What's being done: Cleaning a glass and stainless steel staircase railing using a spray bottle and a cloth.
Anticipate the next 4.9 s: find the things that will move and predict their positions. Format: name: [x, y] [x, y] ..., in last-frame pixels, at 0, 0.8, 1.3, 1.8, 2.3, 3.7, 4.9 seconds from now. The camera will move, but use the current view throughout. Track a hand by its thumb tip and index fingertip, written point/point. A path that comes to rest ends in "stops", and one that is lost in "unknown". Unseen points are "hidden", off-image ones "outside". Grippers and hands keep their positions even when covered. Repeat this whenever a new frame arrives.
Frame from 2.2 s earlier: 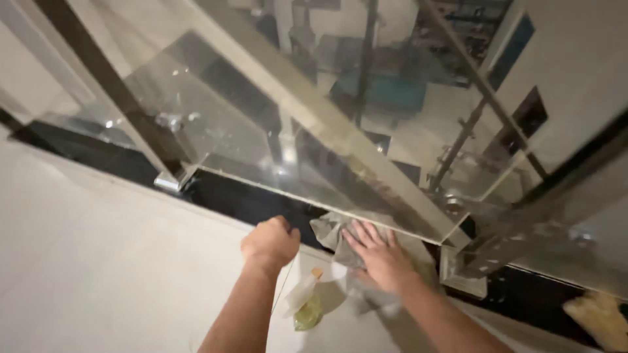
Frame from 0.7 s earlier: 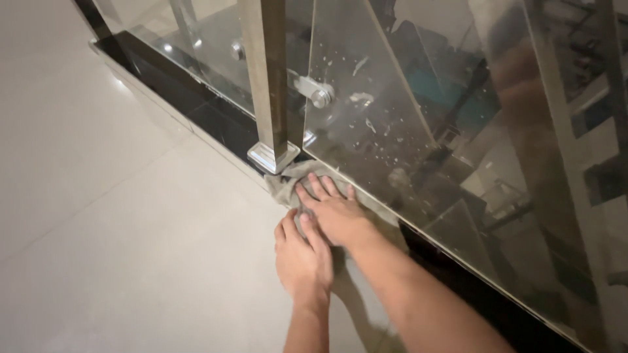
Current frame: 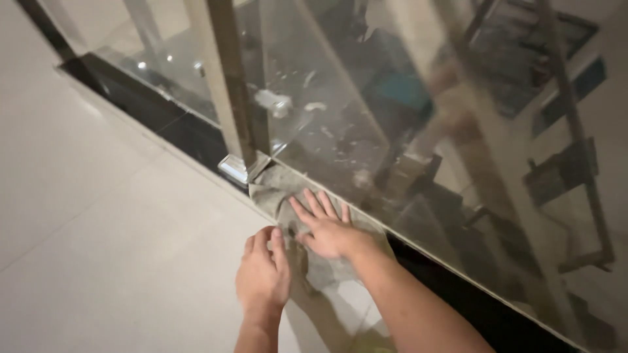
grey cleaning cloth: [306, 211] [409, 268] [444, 301] [443, 291] [450, 297] [436, 281] [433, 284]
spray bottle with yellow liquid: hidden outside [410, 350] outside outside stops
left hand: [277, 232]/[275, 229] [449, 332]/[395, 315] [399, 336]/[367, 306] outside/[361, 324] outside/[367, 320] [414, 269]/[366, 275] [476, 241]/[411, 242]
right hand: [299, 239]/[294, 198] [422, 323]/[400, 261] [441, 331]/[451, 279] [459, 314]/[449, 278] [455, 326]/[459, 285] [420, 297]/[408, 262] [444, 247]/[433, 232]

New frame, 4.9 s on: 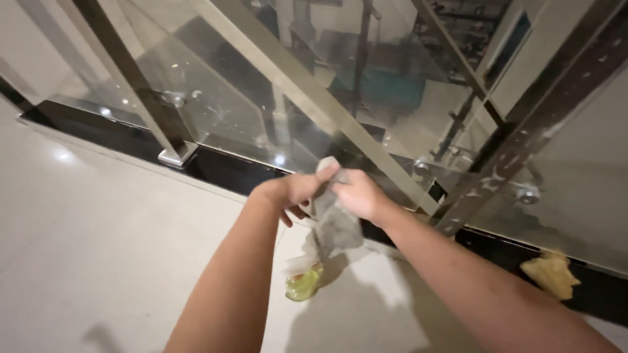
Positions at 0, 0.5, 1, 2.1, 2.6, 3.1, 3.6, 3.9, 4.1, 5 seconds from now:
grey cleaning cloth: [334, 214] [288, 216] [187, 204] [246, 233] [309, 245] [358, 253] [379, 223] [349, 215] [335, 205] [302, 177]
left hand: [338, 167]/[317, 188] [271, 169]/[280, 181] [197, 197]/[192, 190] [266, 211]/[265, 215] [337, 208]/[310, 241] [376, 227]/[349, 244] [373, 197]/[359, 196] [351, 182]/[347, 182] [327, 175]/[321, 172] [268, 158]/[247, 152]
right hand: [336, 184]/[332, 177] [264, 193]/[266, 189] [304, 253]/[314, 219] [306, 233]/[311, 224] [352, 215]/[352, 225] [408, 238]/[414, 246] [377, 206]/[360, 193] [363, 197]/[356, 178] [343, 184]/[349, 165] [293, 133]/[302, 123]

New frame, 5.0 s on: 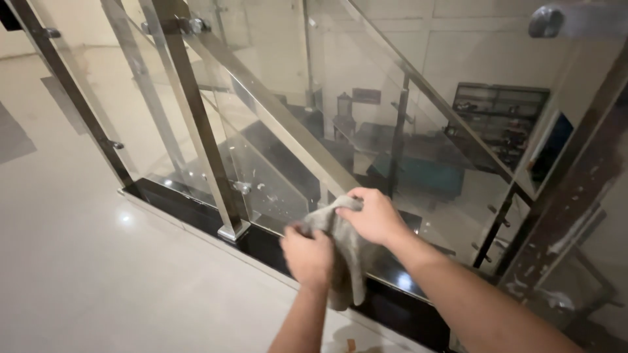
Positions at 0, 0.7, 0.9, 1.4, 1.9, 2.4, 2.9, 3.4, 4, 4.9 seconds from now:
grey cleaning cloth: [341, 247] [302, 261] [280, 249] [266, 167] [278, 148] [283, 228] [307, 270] [264, 237] [285, 219] [242, 213]
left hand: [315, 231]/[299, 225] [283, 214]/[302, 226] [259, 207]/[269, 209] [284, 161]/[266, 146] [320, 132]/[295, 123] [302, 219]/[308, 214] [306, 228]/[318, 236] [266, 215]/[275, 225] [302, 206]/[309, 211] [262, 203]/[266, 207]
right hand: [337, 214]/[343, 206] [288, 182]/[294, 179] [263, 194]/[272, 187] [285, 156]/[277, 156] [302, 152]/[309, 129] [278, 210]/[276, 206] [289, 223]/[288, 225] [281, 229]/[283, 230] [286, 208]/[284, 212] [276, 217]/[280, 228]

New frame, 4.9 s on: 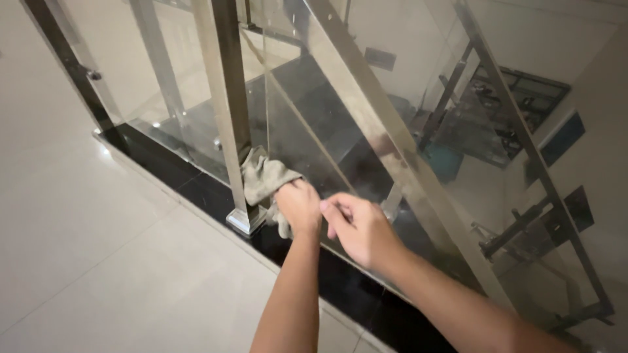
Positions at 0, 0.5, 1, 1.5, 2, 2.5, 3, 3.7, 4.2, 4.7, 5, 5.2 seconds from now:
grey cleaning cloth: [268, 184] [276, 204] [314, 248] [322, 228] [271, 88] [298, 0] outside [283, 53] outside outside outside outside
left hand: [295, 176]/[297, 182] [296, 188]/[302, 199] [329, 226]/[335, 241] [367, 206]/[372, 205] [305, 56]/[299, 72] outside outside [331, 6]/[318, 39] outside outside outside outside
right hand: [325, 207]/[325, 220] [323, 209]/[321, 223] [341, 218]/[332, 230] [351, 201]/[346, 207] [361, 149]/[348, 158] outside outside outside outside outside outside outside

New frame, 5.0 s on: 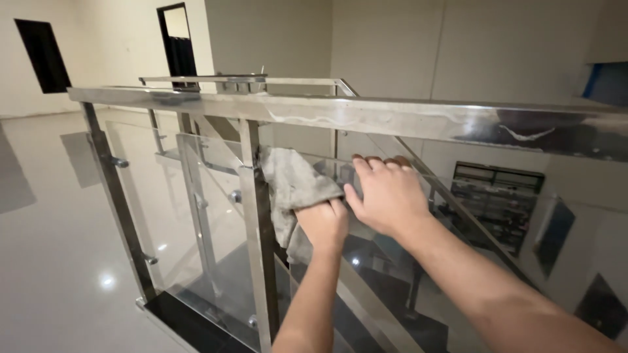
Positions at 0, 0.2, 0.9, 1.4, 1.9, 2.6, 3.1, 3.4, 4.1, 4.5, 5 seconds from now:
grey cleaning cloth: [296, 191] [309, 204] [310, 254] [302, 261] [338, 210] [445, 210] [426, 203] [441, 200] [585, 268] [611, 305] [577, 314]
left hand: [332, 189]/[315, 169] [356, 206]/[346, 189] [344, 233]/[337, 236] [322, 244]/[319, 248] [390, 205]/[372, 180] [560, 241]/[545, 179] [488, 236]/[482, 185] [518, 241]/[512, 184] outside outside [566, 331]/[594, 312]
right hand: [348, 188]/[359, 158] [346, 182]/[360, 162] [351, 179]/[362, 159] [354, 184]/[367, 148] [362, 167]/[371, 140] [438, 157]/[448, 163] [475, 166]/[483, 165] [488, 165]/[489, 174] [509, 179]/[524, 173] [508, 185]/[534, 173] [519, 188]/[525, 159]

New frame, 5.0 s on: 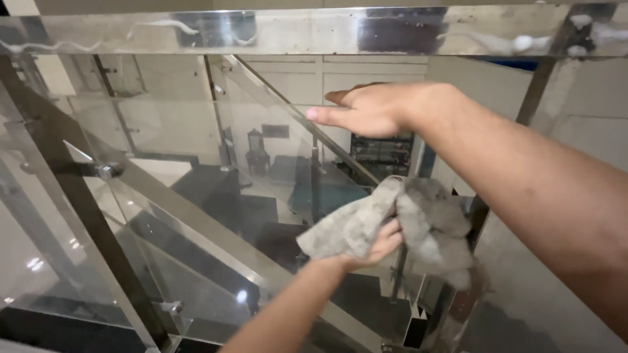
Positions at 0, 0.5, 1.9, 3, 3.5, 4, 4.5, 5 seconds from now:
grey cleaning cloth: [397, 224] [411, 211] [298, 110] [383, 125] [276, 122] [192, 128] [132, 138] [115, 138]
left hand: [391, 240]/[408, 218] [447, 232]/[456, 196] [344, 109]/[339, 83] [458, 112]/[450, 108] [318, 81]/[310, 94] [243, 114]/[239, 109] [176, 125]/[170, 102] [157, 113]/[152, 99]
right hand: [310, 114]/[334, 89] [317, 106]/[346, 114] [409, 77]/[419, 98] [444, 99]/[447, 90] [345, 79]/[363, 93] [238, 116]/[245, 111] [180, 122]/[185, 110] [163, 116]/[163, 108]

